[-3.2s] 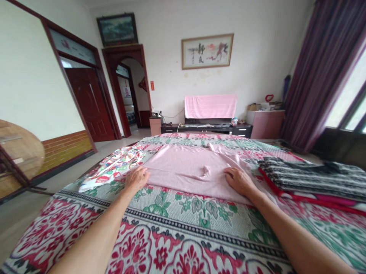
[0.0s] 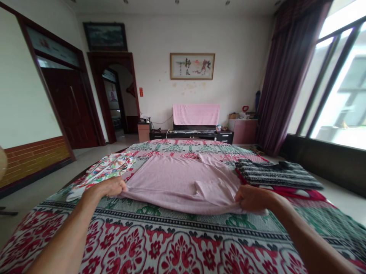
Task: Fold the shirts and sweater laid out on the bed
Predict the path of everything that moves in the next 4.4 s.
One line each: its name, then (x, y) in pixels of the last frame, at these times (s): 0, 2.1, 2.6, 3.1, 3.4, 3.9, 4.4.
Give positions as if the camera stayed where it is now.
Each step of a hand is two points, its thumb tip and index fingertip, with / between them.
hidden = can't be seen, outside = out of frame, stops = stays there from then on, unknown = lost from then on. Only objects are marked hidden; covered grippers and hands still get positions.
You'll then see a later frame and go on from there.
left hand: (118, 193)/(121, 198) (145, 170)/(145, 171) (126, 175)/(126, 183) (94, 171)/(96, 171) (127, 174)/(125, 170) (147, 181)/(146, 175) (181, 186)/(178, 180)
right hand: (246, 208)/(245, 213) (202, 184)/(198, 184) stops

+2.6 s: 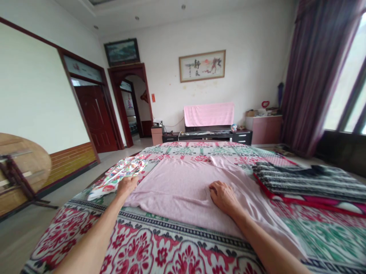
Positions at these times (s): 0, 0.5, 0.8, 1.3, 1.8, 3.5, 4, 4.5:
left hand: (137, 178)/(137, 186) (109, 174)/(111, 174) (138, 177)/(137, 173) (156, 184)/(156, 178) (191, 191)/(188, 184) stops
right hand: (213, 190)/(210, 190) (213, 190)/(210, 190) (213, 190)/(210, 190) (214, 191)/(210, 190) (213, 191)/(209, 190) (233, 175)/(231, 176) (231, 168)/(231, 167) unknown

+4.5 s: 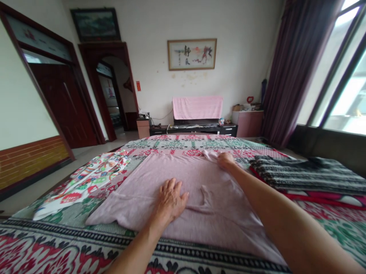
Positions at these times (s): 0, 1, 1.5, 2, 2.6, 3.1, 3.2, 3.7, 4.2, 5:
left hand: (186, 193)/(182, 183) (187, 193)/(182, 183) (187, 192)/(182, 184) (172, 177)/(174, 173) (155, 167)/(158, 159) (140, 181)/(140, 178) (136, 179)/(137, 180) (130, 178)/(135, 177) (128, 177)/(133, 172) (124, 179)/(131, 176)

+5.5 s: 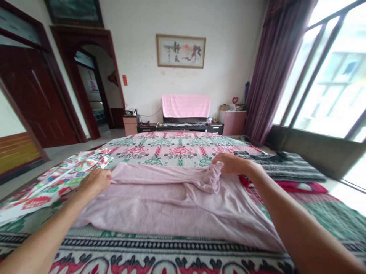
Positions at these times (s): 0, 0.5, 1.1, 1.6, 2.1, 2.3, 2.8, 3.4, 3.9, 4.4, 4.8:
left hand: (105, 179)/(110, 179) (180, 184)/(185, 180) (189, 172)/(191, 177) (187, 172)/(190, 173) (187, 168)/(191, 168) (188, 168)/(194, 166) (196, 182)/(199, 181) (182, 176)/(186, 176) (173, 181)/(176, 184) (177, 177)/(178, 181) (179, 185)/(180, 179)

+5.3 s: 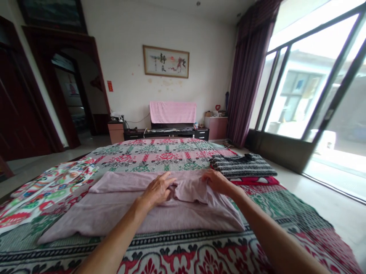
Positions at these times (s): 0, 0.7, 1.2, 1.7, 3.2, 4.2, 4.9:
left hand: (166, 190)/(176, 179) (171, 192)/(180, 192) (177, 194)/(179, 189) (171, 188)/(172, 186) (157, 176)/(157, 178) (150, 186)/(148, 189) (111, 179)/(111, 188)
right hand: (211, 181)/(203, 181) (211, 199)/(207, 202) (197, 179)/(191, 175) (187, 187)/(184, 181) (182, 191)/(175, 186) stops

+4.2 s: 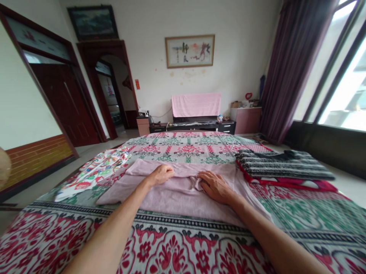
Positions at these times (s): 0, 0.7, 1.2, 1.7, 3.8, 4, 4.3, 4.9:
light pink shirt: (185, 191) (185, 191) (185, 191) (185, 191) (171, 186) (173, 186) (178, 187) (197, 188)
left hand: (173, 175)/(171, 177) (141, 165)/(141, 173) (57, 186)/(47, 181) unknown

